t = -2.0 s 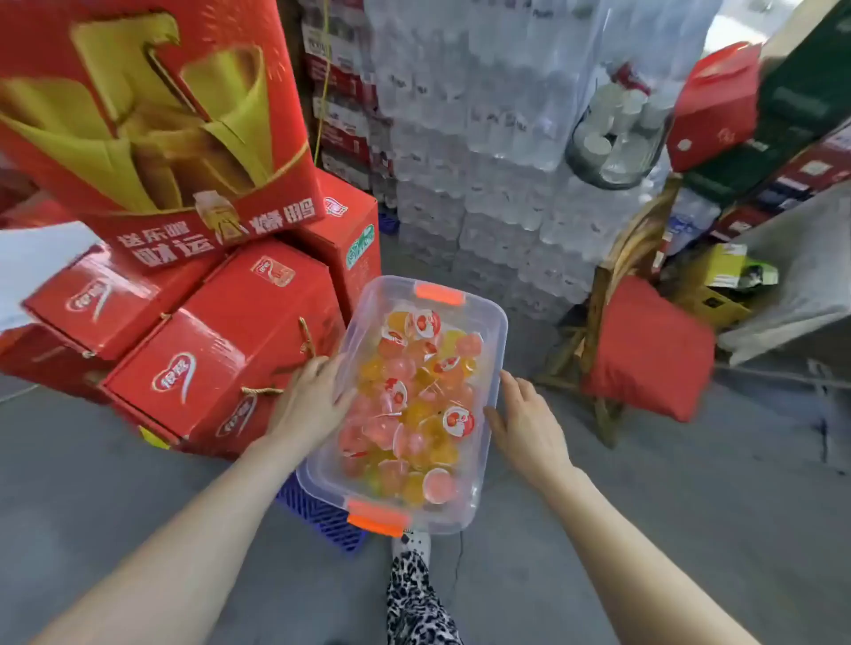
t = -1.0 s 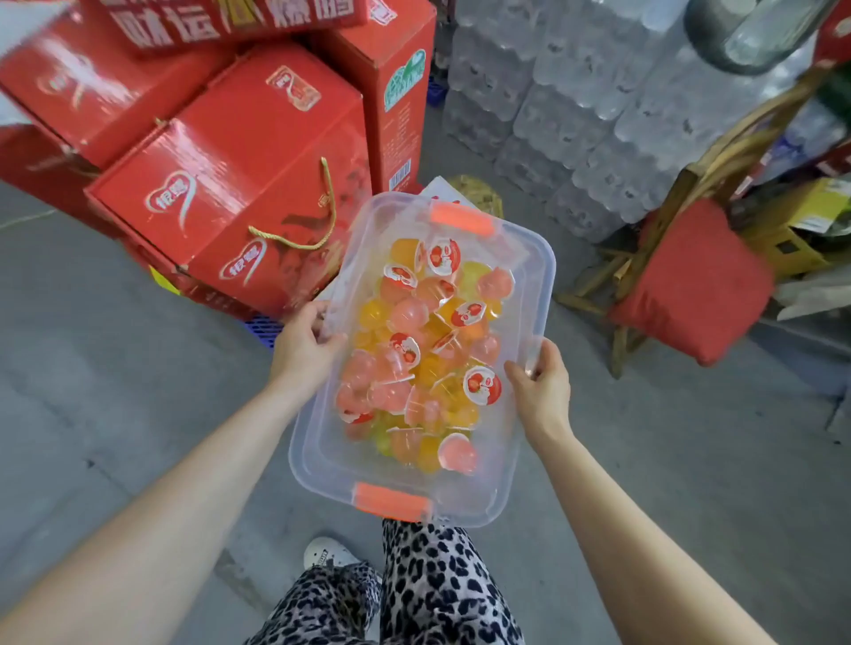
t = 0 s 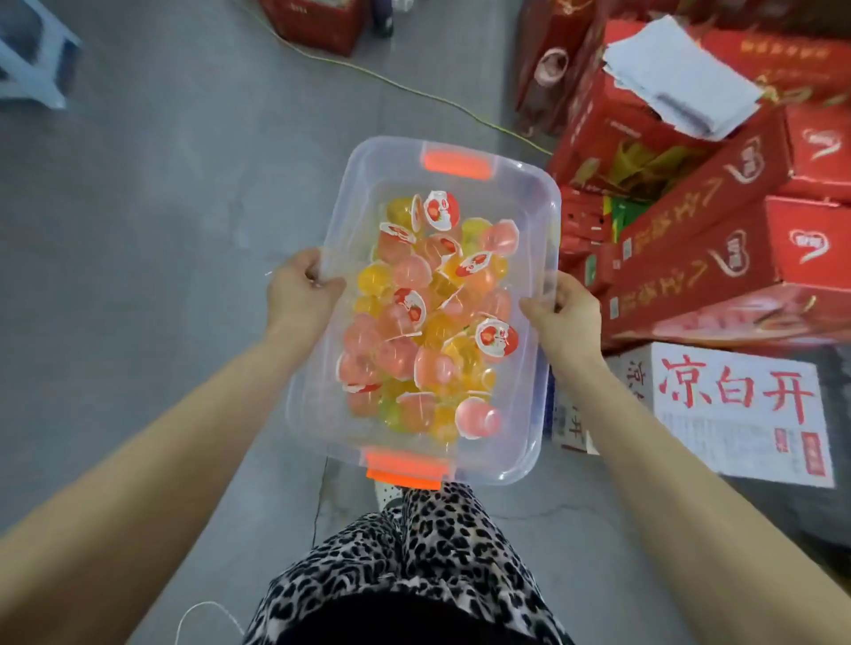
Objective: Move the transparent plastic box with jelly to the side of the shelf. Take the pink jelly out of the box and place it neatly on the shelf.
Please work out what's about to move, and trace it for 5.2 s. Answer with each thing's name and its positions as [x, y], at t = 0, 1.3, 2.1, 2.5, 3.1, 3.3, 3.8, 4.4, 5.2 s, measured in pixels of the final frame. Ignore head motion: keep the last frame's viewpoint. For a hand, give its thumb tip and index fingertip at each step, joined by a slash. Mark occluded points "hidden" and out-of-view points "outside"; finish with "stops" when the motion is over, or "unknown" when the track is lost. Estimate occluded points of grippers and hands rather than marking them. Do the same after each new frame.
transparent plastic box with orange latches: [425, 311] outside outside outside outside outside outside outside outside
left hand: [339, 284]/[336, 278] outside outside outside outside outside outside outside outside
right hand: [521, 298]/[529, 289] outside outside outside outside outside outside outside outside

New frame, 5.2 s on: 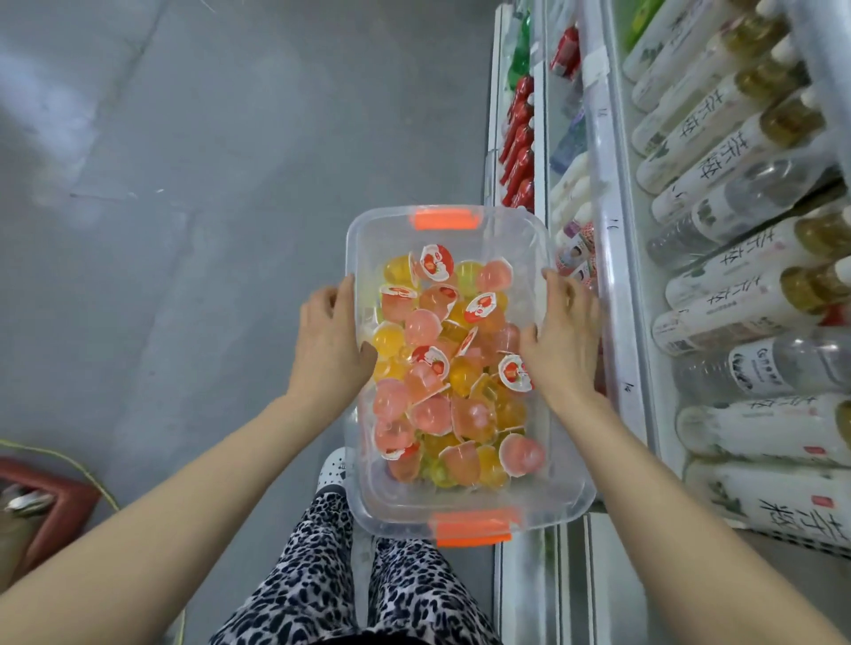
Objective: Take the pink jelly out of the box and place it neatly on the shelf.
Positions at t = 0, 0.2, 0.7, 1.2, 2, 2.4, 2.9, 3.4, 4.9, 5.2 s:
pink jelly cup: [481, 309] [481, 309] [492, 303] [526, 360] [626, 550] outside outside outside outside outside
pink jelly cup: hidden hidden hidden hidden [509, 432] outside outside outside outside outside
left hand: [361, 345]/[351, 285] [384, 310]/[401, 270] [396, 306]/[416, 257] [404, 305]/[417, 280] [498, 490]/[521, 434] outside outside outside outside outside
right hand: [533, 323]/[548, 275] [491, 315]/[499, 271] [479, 313]/[503, 271] [504, 368]/[533, 345] [584, 543]/[634, 540] outside outside outside outside outside

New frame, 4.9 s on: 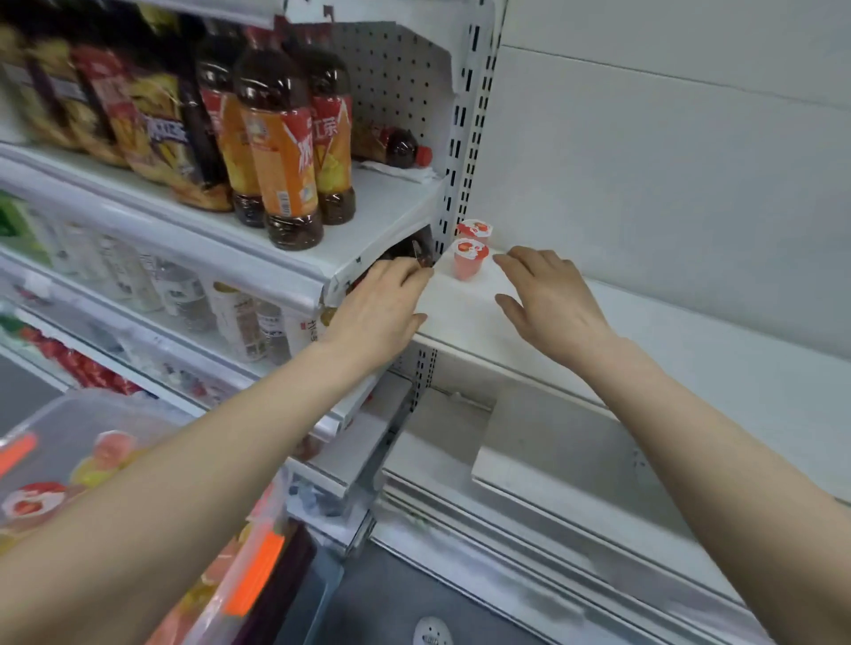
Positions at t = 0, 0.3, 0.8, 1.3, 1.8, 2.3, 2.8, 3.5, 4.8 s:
pink jelly cup: hidden hidden [155, 573] [155, 573] [194, 531] [182, 494] [294, 432] [471, 287] [462, 271]
pink jelly cup: hidden hidden hidden hidden hidden [96, 538] [213, 482] [395, 339] [442, 296]
left hand: [423, 315]/[427, 265] [296, 417]/[299, 365] [62, 596]/[62, 556] [69, 595]/[70, 548] [116, 590]/[132, 540] [115, 560]/[97, 517] [222, 519]/[208, 476] [413, 363]/[393, 328] [436, 321]/[412, 282]
right hand: [507, 300]/[505, 260] [399, 407]/[403, 362] [184, 589]/[178, 546] [152, 590]/[163, 555] [196, 537]/[199, 503] [167, 517]/[190, 468] [275, 461]/[301, 416] [457, 299]/[479, 274] [498, 303]/[496, 269]

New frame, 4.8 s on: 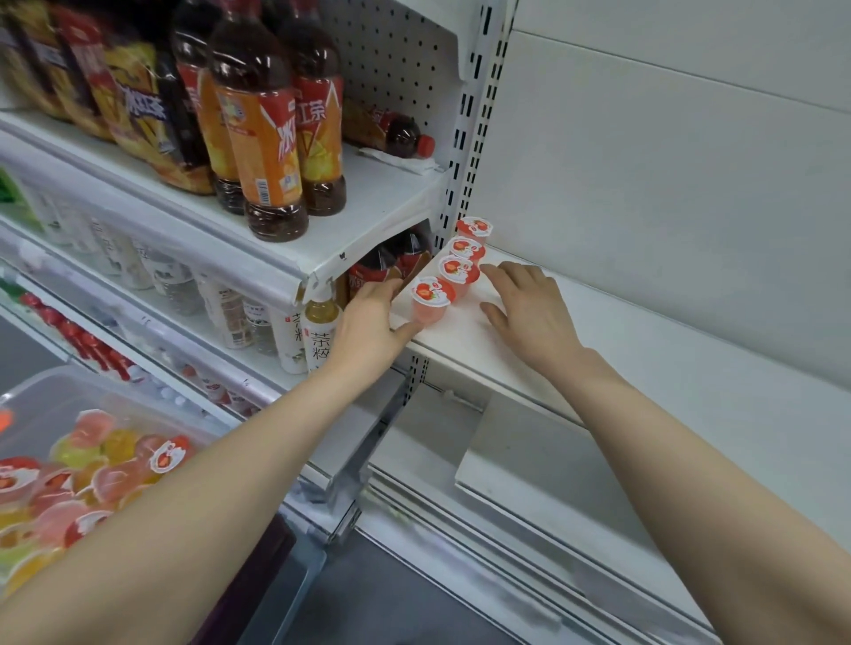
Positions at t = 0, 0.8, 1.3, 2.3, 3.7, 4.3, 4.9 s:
pink jelly cup: hidden hidden hidden [167, 488] [565, 308] [521, 251] [515, 243]
pink jelly cup: hidden hidden [78, 490] [92, 481] [473, 360] [513, 296] [527, 265]
left hand: [422, 324]/[401, 281] [91, 493]/[89, 442] [8, 558]/[11, 524] [107, 491]/[93, 460] [494, 376]/[470, 320] [521, 314]/[492, 277] [528, 282]/[498, 252]
right hand: [490, 309]/[491, 273] [225, 501]/[240, 450] [178, 530]/[148, 515] [173, 506]/[187, 472] [548, 314]/[568, 294] [509, 263]/[518, 246] [525, 268]/[522, 240]

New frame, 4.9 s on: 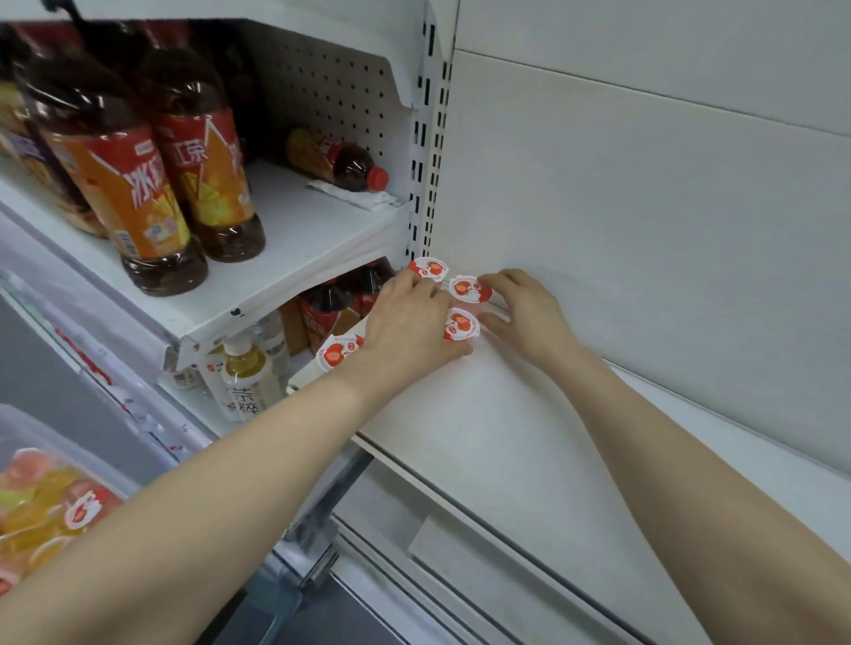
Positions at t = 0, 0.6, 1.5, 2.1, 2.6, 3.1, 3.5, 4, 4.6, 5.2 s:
pink jelly cup: [84, 511] [84, 511] [84, 511] [84, 511] [67, 527] [96, 548] [99, 548] [55, 579] [74, 629] [422, 402]
pink jelly cup: [57, 498] [57, 498] [57, 498] [57, 498] [57, 498] [87, 491] [69, 500] outside outside [259, 495]
left hand: [472, 341]/[443, 302] [463, 337]/[441, 292] outside outside outside [60, 520]/[90, 481] [66, 513]/[60, 482] outside outside [266, 531]/[274, 479]
right hand: [482, 319]/[482, 285] [509, 329]/[506, 287] [57, 606]/[98, 521] [59, 555]/[37, 519] [100, 544]/[65, 506] [93, 573]/[97, 523] [97, 569]/[103, 519] [12, 602]/[65, 539] outside/[83, 601] [399, 415]/[429, 391]

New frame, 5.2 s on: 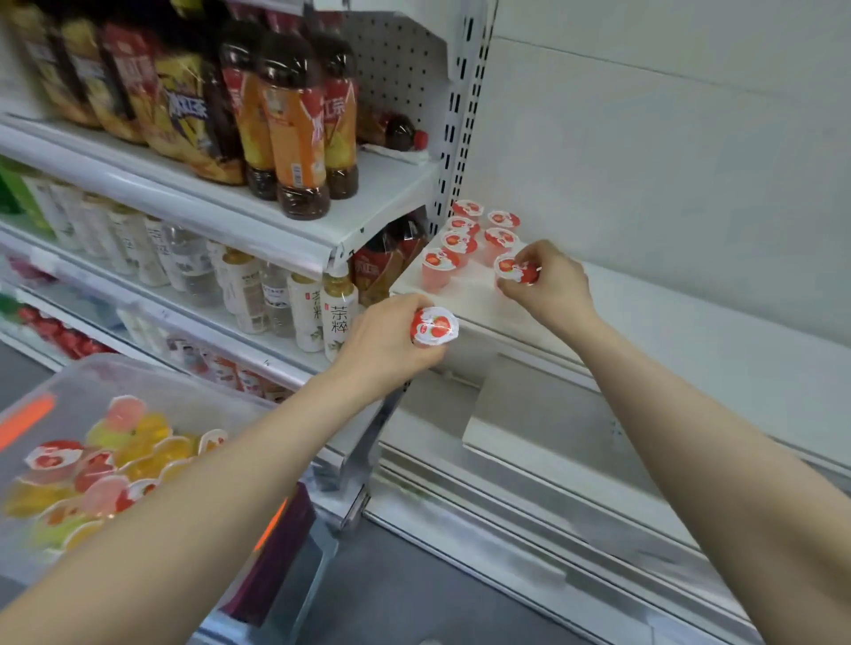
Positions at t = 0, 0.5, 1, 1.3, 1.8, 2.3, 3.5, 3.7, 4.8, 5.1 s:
pink jelly cup: [516, 270] [505, 261] stops
pink jelly cup: [433, 327] [469, 294] [488, 278] [489, 278] [479, 285] stops
pink jelly cup: [241, 507] [241, 507] [241, 507] [241, 507] [241, 507] [241, 507] [256, 396] [265, 395] [321, 390] [426, 351]
pink jelly cup: hidden hidden hidden hidden hidden [261, 456] [261, 456] [262, 452] [223, 435] [339, 391]
left hand: [447, 344]/[439, 319] [488, 308]/[462, 273] [501, 287]/[474, 261] [500, 288]/[477, 249] [404, 311]/[396, 274] [136, 478]/[132, 451] [225, 481]/[223, 449] [266, 469]/[253, 449] [244, 455]/[238, 410] [360, 422]/[347, 371]
right hand: [502, 280]/[517, 265] [493, 271]/[506, 259] [504, 276]/[508, 257] [524, 281]/[518, 254] [480, 302]/[480, 268] [235, 478]/[246, 443] [240, 409]/[249, 394] [249, 409]/[259, 392] [298, 410]/[314, 393] [409, 368]/[427, 355]

